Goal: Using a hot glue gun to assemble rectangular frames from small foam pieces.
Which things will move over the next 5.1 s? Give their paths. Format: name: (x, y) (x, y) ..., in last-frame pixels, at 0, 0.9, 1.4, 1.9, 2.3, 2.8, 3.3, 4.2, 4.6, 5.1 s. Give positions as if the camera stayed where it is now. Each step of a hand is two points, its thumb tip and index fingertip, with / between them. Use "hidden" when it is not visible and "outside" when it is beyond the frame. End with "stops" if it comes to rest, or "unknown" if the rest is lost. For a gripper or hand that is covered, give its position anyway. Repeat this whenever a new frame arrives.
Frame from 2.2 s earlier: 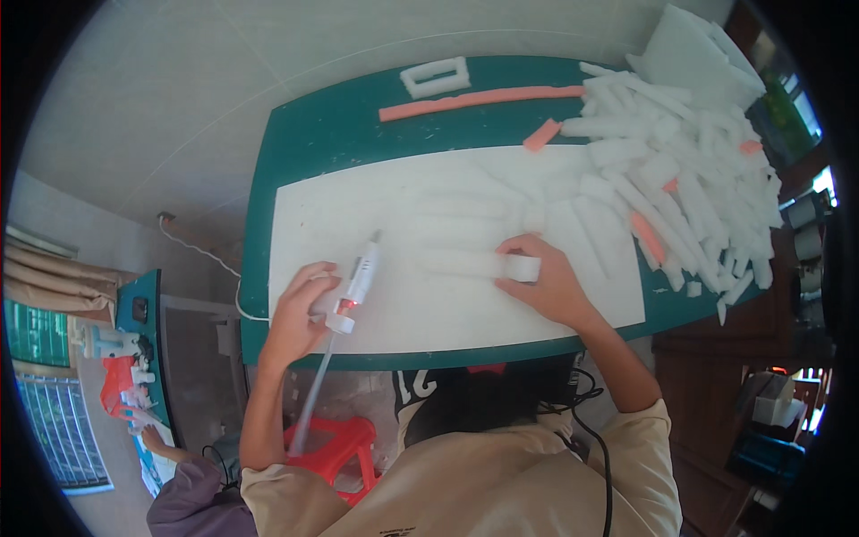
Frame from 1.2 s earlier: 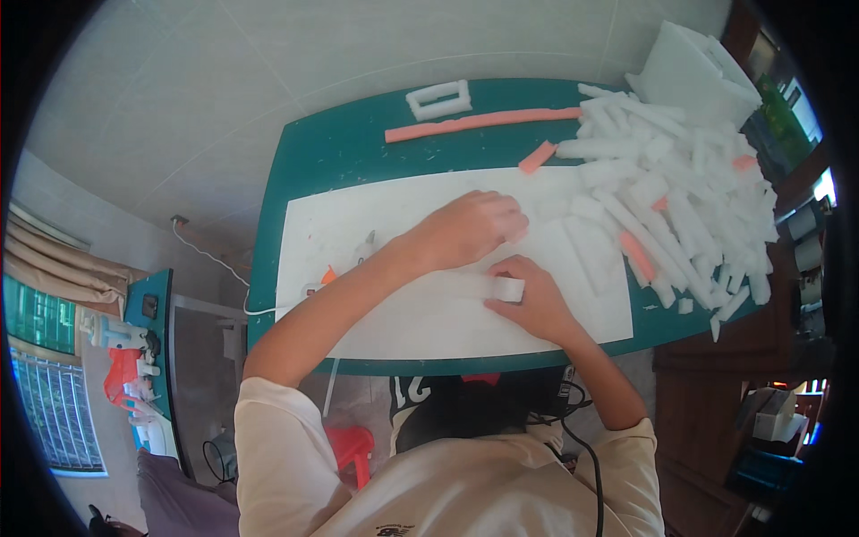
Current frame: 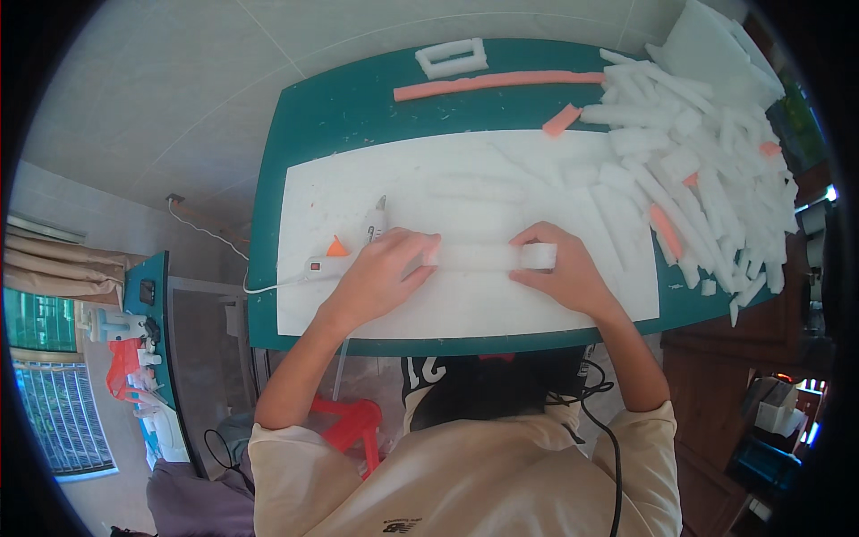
small pink and white foam block: (431, 255) (431, 255) (431, 256) (430, 256) (432, 256) (432, 253) (433, 251) (438, 251) (437, 249) (438, 239)
right hand: (520, 275)/(521, 250) (525, 272)/(530, 214) (525, 273)/(529, 216) unknown

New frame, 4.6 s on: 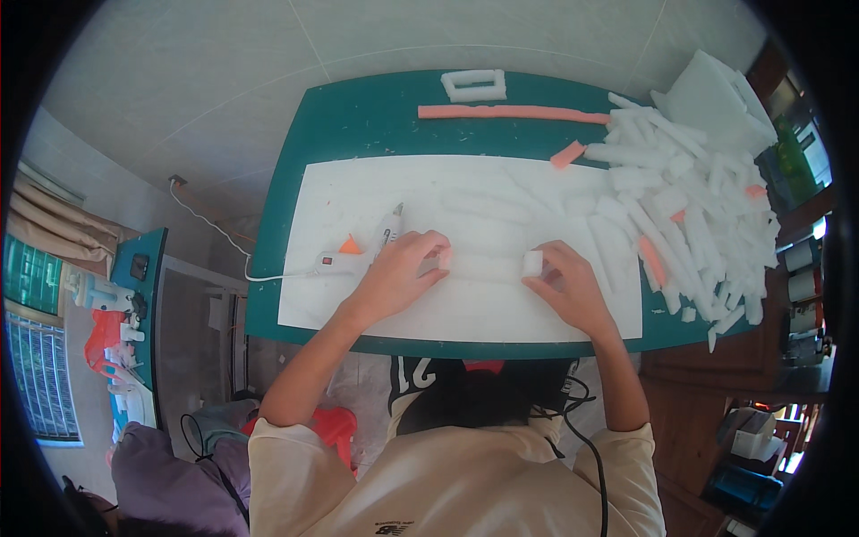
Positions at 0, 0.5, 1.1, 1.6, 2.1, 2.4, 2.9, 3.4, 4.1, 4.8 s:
white foam strip: (490, 209) (490, 209) (490, 209) (501, 208) (513, 249) (511, 248) (485, 241) (487, 241) (502, 223) (521, 232)
left hand: (442, 273)/(443, 251) (443, 275)/(449, 241) (435, 267)/(440, 215) (484, 217)/(500, 201) (495, 257)/(521, 247) (491, 259)/(523, 249) (453, 213)/(471, 199) (437, 264)/(461, 231) (443, 261)/(455, 219) (354, 266)/(363, 224)
right hand: (530, 282)/(537, 260) (532, 279)/(537, 259) (531, 278)/(539, 260) (526, 277)/(535, 261) (526, 277)/(535, 261) (526, 278)/(533, 259) (531, 278)/(528, 242) (533, 277)/(530, 240) (556, 250)/(553, 227) (565, 285)/(560, 247)

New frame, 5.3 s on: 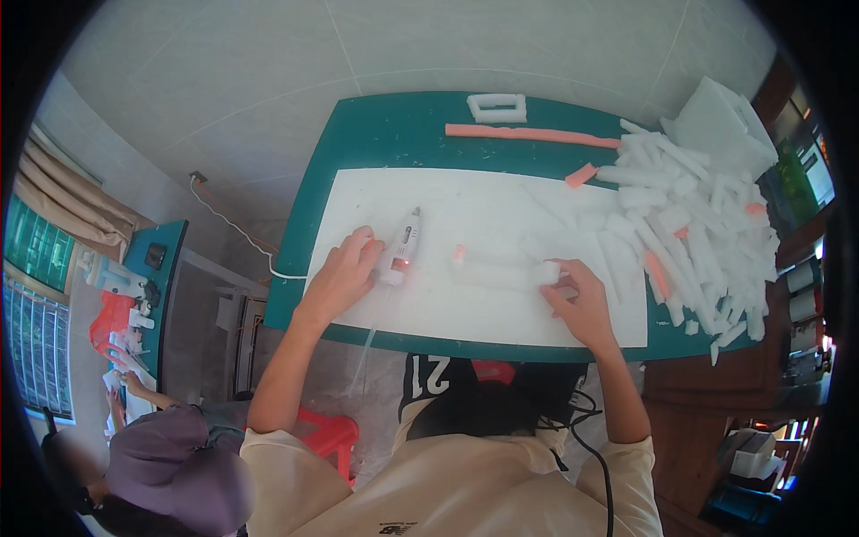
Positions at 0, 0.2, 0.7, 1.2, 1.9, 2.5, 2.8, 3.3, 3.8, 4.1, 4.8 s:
white hot glue gun: (401, 248) (399, 250) (382, 265) (396, 270) (429, 286) (480, 292) (482, 293) (348, 253) (370, 250) stops
white foam strip with end block: (506, 277) (503, 277) (499, 278) (499, 280) (504, 280) (500, 292) (501, 296) (487, 277) stops
small pink and white foam block: (459, 254) (458, 253) (456, 254) (457, 259) (441, 262) (427, 265) (429, 265) (431, 264) (431, 265) (431, 265) (441, 263)
left hand: (364, 275)/(381, 248) (366, 274)/(374, 245) (366, 297)/(379, 274) (371, 299)/(377, 292) (403, 307)/(410, 297) (457, 313)/(455, 306) (458, 317)/(455, 308) (345, 280)/(343, 255) (358, 283)/(365, 248) (419, 285)/(423, 250) (433, 277)/(451, 252)
right hand: (545, 292)/(548, 265) (543, 293)/(546, 267) (539, 296)/(540, 271) (539, 298)/(538, 274) (535, 298)/(534, 271) stops

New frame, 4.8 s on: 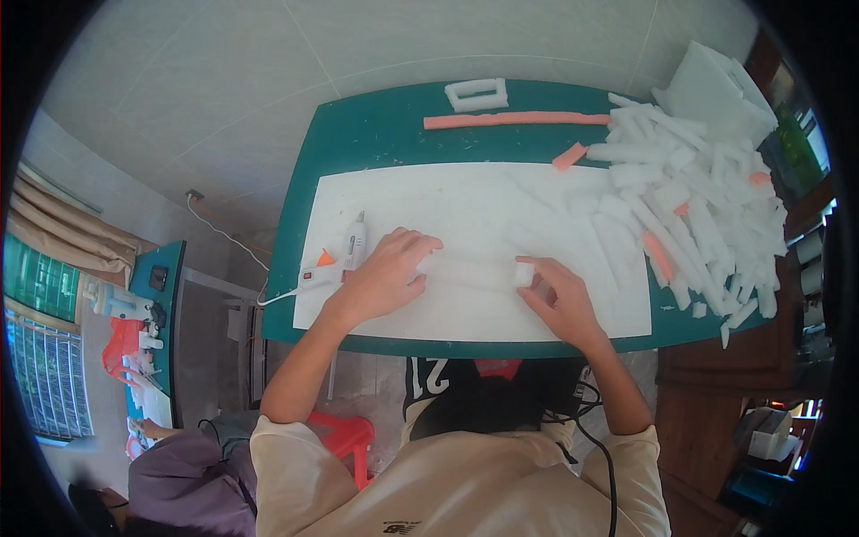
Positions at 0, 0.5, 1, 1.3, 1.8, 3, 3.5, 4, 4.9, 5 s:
small pink and white foam block: (425, 263) (432, 259) (432, 264) (438, 266) (435, 263) (443, 267) (444, 269) hidden hidden hidden
white foam strip: (532, 238) (532, 238) (532, 238) (532, 238) (532, 238) (466, 251) (468, 253) (487, 254) stops
left hand: (421, 277)/(436, 250) (428, 275)/(435, 245) (434, 280)/(427, 253) (439, 281)/(430, 253) (438, 280)/(432, 254) (447, 283)/(438, 234) stops
right hand: (525, 291)/(521, 261) (524, 292)/(520, 263) (527, 291)/(527, 264) (525, 290)/(528, 264) (526, 290)/(529, 263) (519, 265)/(500, 248) (519, 272)/(499, 253) (541, 287)/(531, 250) (541, 278)/(529, 254) (541, 278)/(529, 255)

